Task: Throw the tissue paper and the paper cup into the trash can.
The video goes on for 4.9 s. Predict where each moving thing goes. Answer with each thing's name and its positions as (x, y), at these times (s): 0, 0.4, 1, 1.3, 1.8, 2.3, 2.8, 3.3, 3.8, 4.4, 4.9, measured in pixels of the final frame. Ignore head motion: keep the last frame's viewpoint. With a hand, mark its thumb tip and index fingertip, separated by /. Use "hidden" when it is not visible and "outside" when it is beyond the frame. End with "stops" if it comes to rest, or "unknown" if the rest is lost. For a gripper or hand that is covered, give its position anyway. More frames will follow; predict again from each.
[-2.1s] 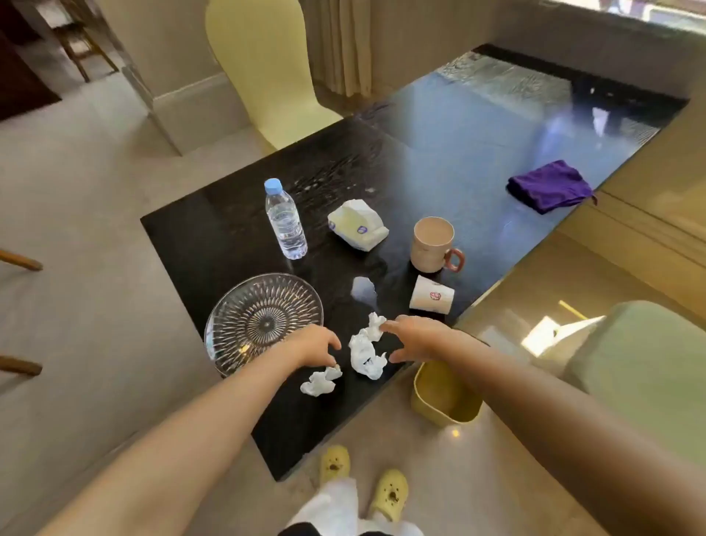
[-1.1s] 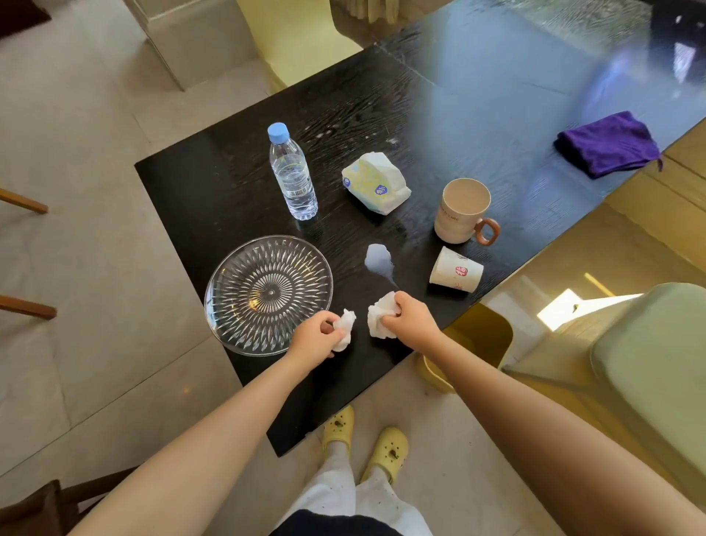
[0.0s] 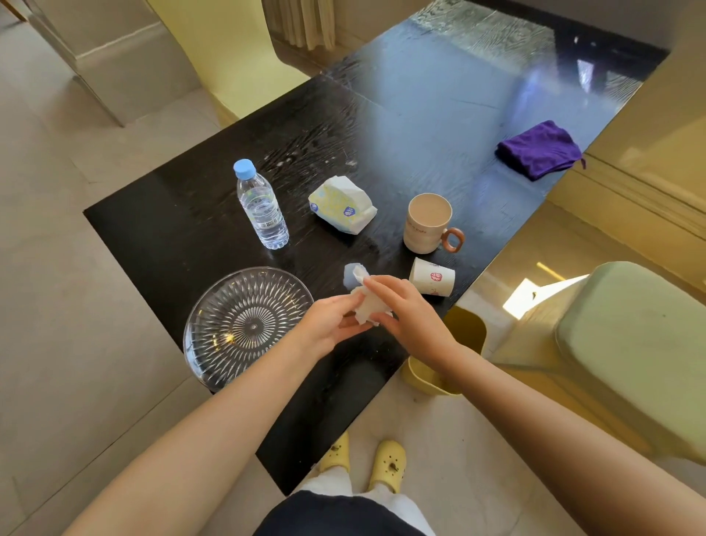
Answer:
large crumpled white tissue: (371, 304) (393, 301) (434, 265) (423, 271) (468, 299) (490, 323) (462, 333) (433, 361) (422, 370) stops
white paper cup: (432, 277) (432, 277) (430, 278) (422, 283) (463, 281) (499, 300) (473, 320) (446, 350) (440, 357) (425, 352) (425, 352)
left hand: (362, 292)/(372, 293) (385, 293)/(390, 297) (423, 269)/(411, 270) (425, 271)/(415, 281) (468, 284)/(463, 291) (506, 295)/(499, 286) (470, 288)/(472, 266) (479, 292)/(477, 263) (480, 293)/(477, 264) (478, 295)/(477, 263) (483, 297)/(470, 276)
right hand: (372, 314)/(363, 276) (387, 306)/(390, 284) (441, 266)/(444, 254) (436, 273)/(436, 261) (478, 279)/(477, 271) (505, 303)/(496, 305) (471, 321)/(474, 320) (441, 346)/(453, 348) (442, 354)/(459, 354) (457, 341)/(471, 336) (484, 306)/(490, 305)

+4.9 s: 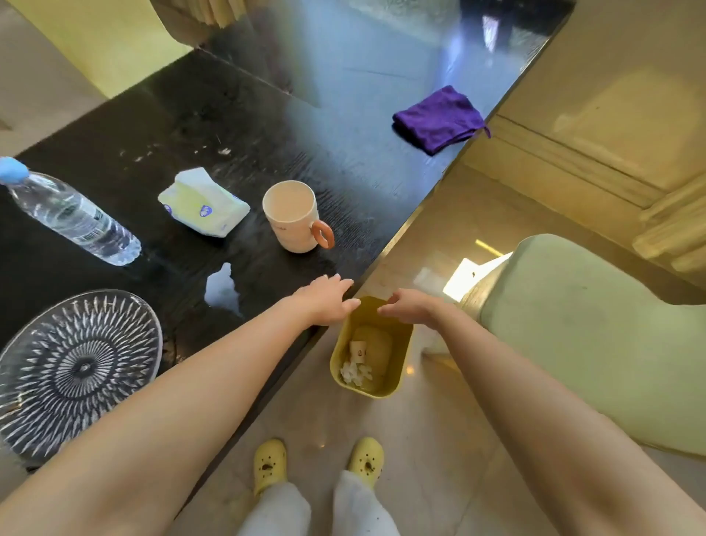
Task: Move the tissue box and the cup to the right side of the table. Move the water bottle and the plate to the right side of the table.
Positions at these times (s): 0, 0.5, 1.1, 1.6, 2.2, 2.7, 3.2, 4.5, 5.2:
soft tissue pack: (203, 203) (203, 203) (203, 203) (203, 203) (213, 202) (274, 142) (305, 117) (302, 110) (302, 110)
beige mug with orange handle: (293, 217) (293, 217) (296, 218) (290, 199) (308, 147) (343, 110) (356, 103) (349, 104) (349, 104)
left hand: (358, 300)/(350, 275) (278, 299)/(271, 288) (181, 316)/(179, 310) (175, 226)/(184, 195) (192, 210)/(201, 201) (264, 143)/(262, 139) (295, 124)/(299, 120) (236, 148)/(234, 163) (47, 314)/(42, 313)
right hand: (373, 308)/(387, 304) (337, 262)/(343, 266) (309, 231)/(321, 232) (307, 205)/(310, 225) (324, 151)/(324, 173) (360, 107)/(363, 129) (369, 106)/(369, 121) (279, 129)/(303, 137) (79, 216)/(96, 170)

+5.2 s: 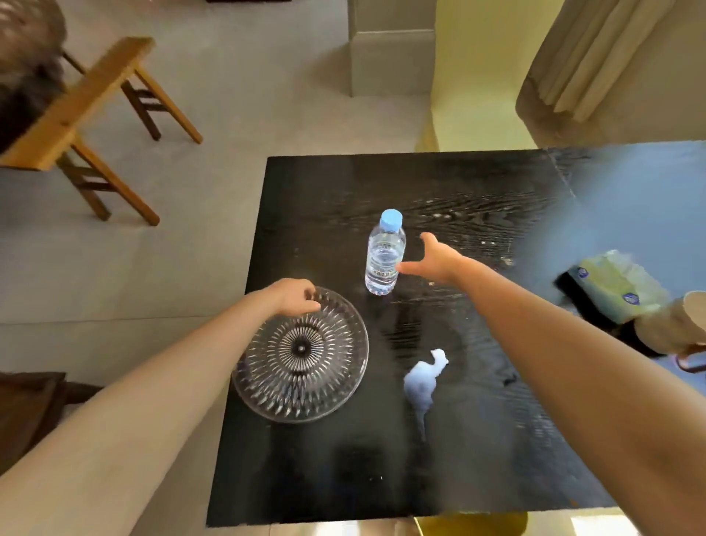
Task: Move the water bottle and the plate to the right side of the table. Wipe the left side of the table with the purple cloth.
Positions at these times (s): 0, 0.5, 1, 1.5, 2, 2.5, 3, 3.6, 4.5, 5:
water bottle with blue cap: (384, 255) (387, 254) (464, 258) (667, 349) outside outside (688, 389) stops
clear glass plate: (300, 353) (304, 355) (321, 336) (479, 307) (540, 326) (562, 336) (571, 331) stops
left hand: (320, 306)/(314, 294) (261, 320)/(252, 309) (282, 290)/(283, 297) (442, 270)/(445, 272) (505, 308)/(497, 308) (552, 351)/(528, 323) outside outside outside outside
right hand: (395, 266)/(426, 232) (377, 258)/(401, 238) (459, 258)/(486, 244) (668, 348)/outside outside outside outside outside outside outside

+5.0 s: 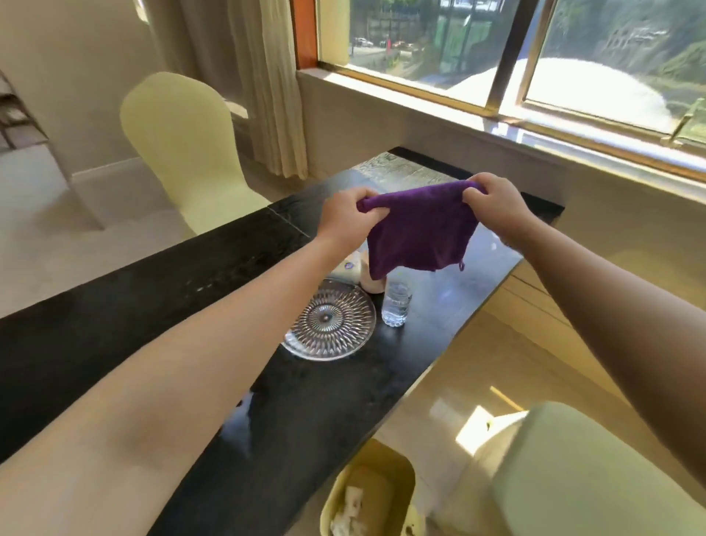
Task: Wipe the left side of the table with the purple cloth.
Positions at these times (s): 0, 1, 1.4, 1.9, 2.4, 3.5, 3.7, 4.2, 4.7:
purple cloth: (421, 228) (164, 399) (181, 351) (190, 352) (177, 357) (182, 392) (205, 377) (259, 369) (224, 427)
left hand: (386, 208)/(384, 204) (98, 419)/(101, 409) (117, 355)/(123, 348) (63, 456)/(38, 452) (62, 455)/(37, 448) outside outside outside/(67, 534) outside
right hand: (466, 192)/(456, 195) (194, 357)/(190, 359) (192, 322)/(205, 304) (152, 377)/(170, 338) (148, 370)/(146, 354) (173, 413)/(160, 402) (196, 395)/(185, 384) (245, 381)/(241, 366) (193, 443)/(197, 419)

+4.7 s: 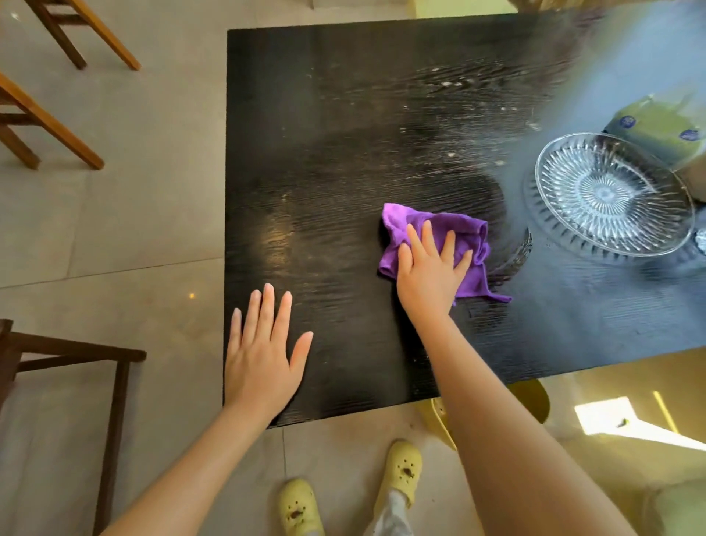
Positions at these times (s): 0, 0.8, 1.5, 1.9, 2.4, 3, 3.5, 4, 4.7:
purple cloth: (436, 250) (350, 246) (405, 285) (504, 260) (422, 337) (321, 389) (376, 389) (407, 392) outside
left hand: (304, 332)/(280, 296) (301, 341)/(276, 307) (299, 374)/(260, 341) (300, 373)/(257, 341) (296, 373)/(262, 339) (265, 357)/(267, 333) (336, 358)/(326, 346) (425, 343)/(428, 338) outside
right hand: (408, 245)/(414, 224) (322, 247)/(330, 217) (398, 309)/(373, 282) (483, 273)/(472, 242) (385, 331)/(409, 294) (290, 409)/(301, 360) (347, 406)/(361, 345) (424, 361)/(426, 331) outside

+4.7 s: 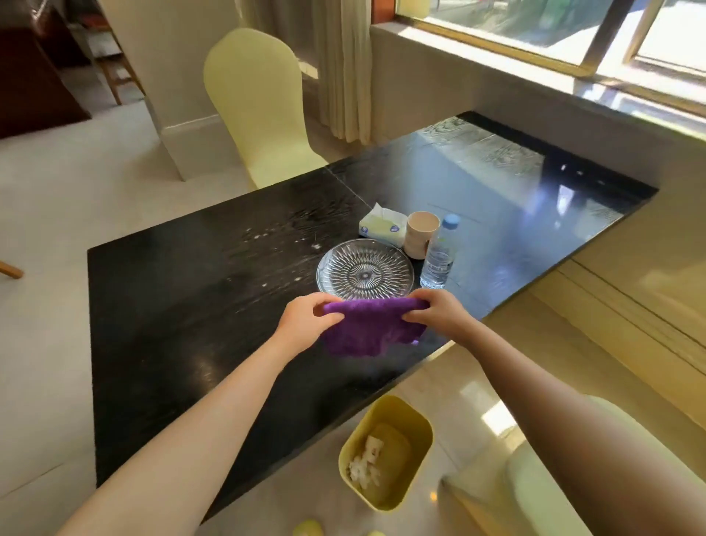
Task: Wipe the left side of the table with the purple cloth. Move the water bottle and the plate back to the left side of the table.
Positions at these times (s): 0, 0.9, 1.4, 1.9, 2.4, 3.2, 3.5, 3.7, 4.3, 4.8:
water bottle with blue cap: (440, 254) (440, 254) (440, 254) (440, 254) (440, 254) (436, 256) (433, 257) (430, 257) (422, 253) (332, 234)
clear glass plate: (365, 273) (365, 273) (365, 273) (365, 273) (365, 273) (362, 280) (360, 282) (360, 281) (348, 274) (258, 281)
purple cloth: (373, 325) (463, 302) (502, 294) (473, 293) (468, 290) (491, 278) stops
left hand: (342, 313)/(348, 303) (431, 266)/(432, 262) (493, 263)/(492, 260) (473, 261)/(467, 256) (478, 274)/(468, 269) (332, 296)/(309, 294) (327, 291)/(311, 292) (331, 291)/(316, 293) (314, 285)/(314, 281) (218, 301)/(220, 302)
right hand: (404, 317)/(400, 310) (497, 269)/(492, 267) (538, 244)/(533, 249) (508, 248)/(512, 248) (494, 249)/(494, 237) (431, 259)/(433, 235) (425, 260)/(432, 237) (421, 260)/(429, 237) (413, 253)/(424, 232) (321, 237)/(332, 217)

